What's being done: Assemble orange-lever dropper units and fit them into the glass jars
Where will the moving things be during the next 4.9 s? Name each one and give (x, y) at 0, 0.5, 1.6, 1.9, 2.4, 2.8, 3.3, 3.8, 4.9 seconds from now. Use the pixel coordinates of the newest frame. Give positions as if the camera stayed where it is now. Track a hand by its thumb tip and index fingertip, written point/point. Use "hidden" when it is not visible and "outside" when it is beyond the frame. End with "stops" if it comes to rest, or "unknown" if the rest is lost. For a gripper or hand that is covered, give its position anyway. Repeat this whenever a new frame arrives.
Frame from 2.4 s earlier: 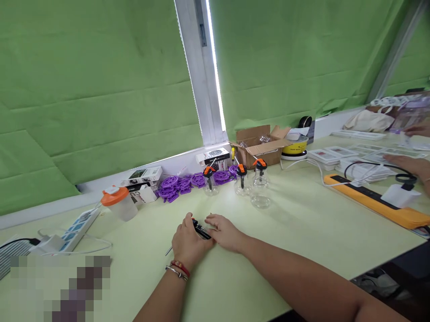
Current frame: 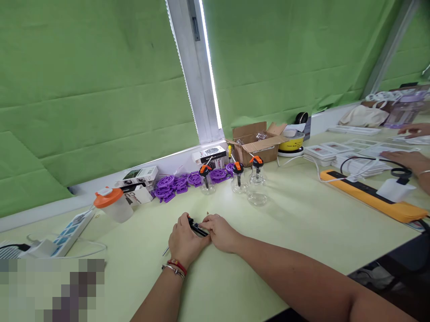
black pump head with metal spout: (190, 221) (190, 221) (168, 226) (179, 225) (190, 219) (185, 224) stops
black pump cylinder: (201, 232) (201, 232) (180, 236) (190, 237) (205, 237) (210, 236) (221, 213) stops
orange lever: hidden hidden hidden hidden hidden (185, 251) hidden hidden (178, 240)
left hand: (207, 232)/(191, 217) (207, 232)/(191, 217) (189, 237)/(168, 218) (199, 241)/(179, 216) (211, 245)/(189, 211) (190, 225)/(185, 218) (190, 227)/(187, 223) (189, 226)/(181, 220) (218, 237)/(222, 237)
right hand: (211, 233)/(198, 233) (211, 231)/(199, 233) (199, 236)/(193, 234) (213, 235)/(205, 228) (201, 236)/(206, 243) (209, 238)/(213, 244) (223, 216)/(219, 215) (223, 214)/(223, 218) (223, 213)/(225, 215)

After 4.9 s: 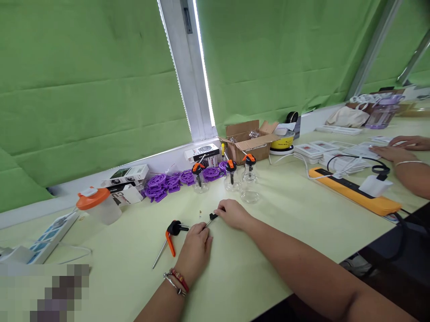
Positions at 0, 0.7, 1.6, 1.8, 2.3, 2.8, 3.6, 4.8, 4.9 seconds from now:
black pump cylinder: (214, 215) hidden (216, 217) (216, 217) (216, 217) (216, 217) (221, 220) stops
small metal spring: (209, 223) (208, 225) (211, 208) (211, 209) (212, 210) (221, 205) (217, 211) stops
left hand: (211, 236)/(215, 236) (211, 238)/(215, 235) (211, 240)/(213, 235) (211, 240)/(214, 236) (212, 240)/(214, 236) (212, 240)/(214, 235) (221, 241)/(221, 223) stops
right hand: (216, 211)/(219, 214) (212, 226)/(209, 227) (215, 210)/(209, 209) (214, 211)/(209, 211) (214, 213)/(210, 212) (221, 209)/(221, 209) (220, 213)/(217, 213) stops

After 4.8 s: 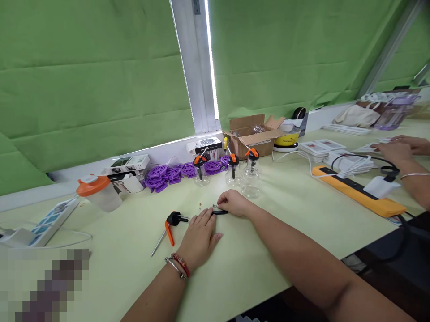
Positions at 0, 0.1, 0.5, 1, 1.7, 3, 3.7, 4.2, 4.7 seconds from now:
black pump head with metal spout: (174, 218) (174, 218) (174, 218) (174, 218) (179, 219) (166, 213) (183, 206) (184, 204) (155, 213)
orange lever: (169, 233) (169, 233) (169, 233) (169, 233) hidden (159, 236) (168, 229) (165, 215) (162, 215)
metal piston rod: (184, 216) (184, 216) (184, 216) (184, 216) (191, 222) hidden (188, 216) stops
left hand: (220, 233)/(219, 216) (220, 233)/(218, 216) (220, 233)/(219, 216) (220, 233)/(219, 216) (179, 223)/(180, 220) (170, 220)/(172, 211) (177, 224)/(180, 214) (169, 211)/(164, 217) (164, 208)/(157, 207)
right hand: (219, 207)/(218, 207) (220, 206)/(219, 207) (219, 207)/(218, 207) (219, 206)/(218, 208) (210, 207)/(206, 207) (194, 218)/(190, 221) (188, 203)/(192, 211) (188, 210)/(192, 209) (186, 215)/(186, 209)

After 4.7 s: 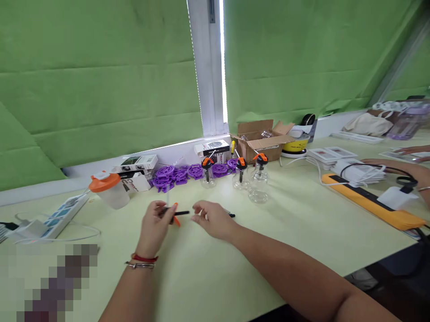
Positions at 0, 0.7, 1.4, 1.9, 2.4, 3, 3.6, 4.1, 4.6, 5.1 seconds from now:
black pump head with metal spout: (165, 212) (148, 219) (151, 219) (152, 217) (149, 221) stops
orange-lever dropper unit: (207, 163) (207, 163) (207, 163) (207, 163) (206, 163) (173, 212) (175, 222) stops
clear jar: (208, 179) (208, 179) (208, 179) (208, 179) (207, 178) (197, 218) (186, 262) (182, 260) (179, 255) (179, 256)
small brass nozzle tip: hidden hidden hidden hidden hidden (179, 170) (203, 200) (203, 203) stops
left hand: (173, 207)/(166, 207) (155, 210)/(150, 218) (161, 209)/(151, 213) (160, 206)/(149, 206) (179, 208)/(172, 201) (182, 211)/(166, 195) (184, 222)/(185, 212) (180, 218)/(183, 211) stops
right hand: (195, 215)/(194, 210) (260, 179)/(268, 167) (253, 179)/(265, 166) (227, 191)/(227, 184) (201, 179)/(209, 169) (195, 232)/(198, 210) (198, 194)/(206, 205) (199, 194)/(203, 204) (198, 200)/(201, 202) (198, 199)/(203, 201)

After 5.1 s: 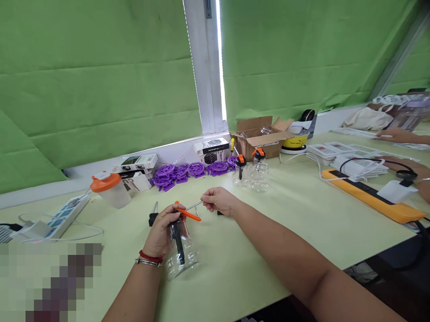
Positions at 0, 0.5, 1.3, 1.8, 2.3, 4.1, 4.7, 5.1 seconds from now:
orange-lever dropper unit: (175, 217) (168, 218) (168, 216) (173, 217) hidden (163, 215) (169, 218) (171, 220)
clear jar: (181, 253) (179, 249) (187, 238) (199, 213) (189, 209) (258, 190) (255, 187) (253, 186)
left hand: (181, 213)/(184, 208) (175, 210)/(178, 205) (170, 204)/(173, 201) (173, 205)/(178, 212) unknown
right hand: (199, 197)/(204, 199) (205, 206)/(204, 208) (196, 200)/(199, 213) (198, 197)/(200, 202) (195, 210)/(193, 189) (252, 200)/(261, 184) (249, 195)/(262, 178) (196, 222)/(197, 224)

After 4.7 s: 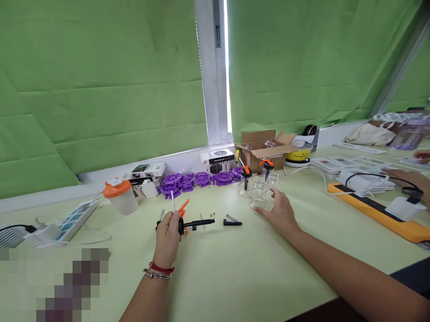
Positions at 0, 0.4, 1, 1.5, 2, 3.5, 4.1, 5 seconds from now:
orange-lever dropper unit: (180, 224) (182, 226) (189, 209) (194, 214) (196, 217) stops
left hand: (179, 211)/(179, 226) (179, 211)/(182, 221) (216, 241)/(185, 200) (214, 236)/(191, 207) (210, 235)/(195, 211) (213, 236)/(196, 215) stops
right hand: (255, 206)/(268, 189) (205, 230)/(205, 232) (206, 220)/(206, 236) (204, 225)/(207, 238) (203, 227)/(206, 239) (214, 227)/(204, 229) stops

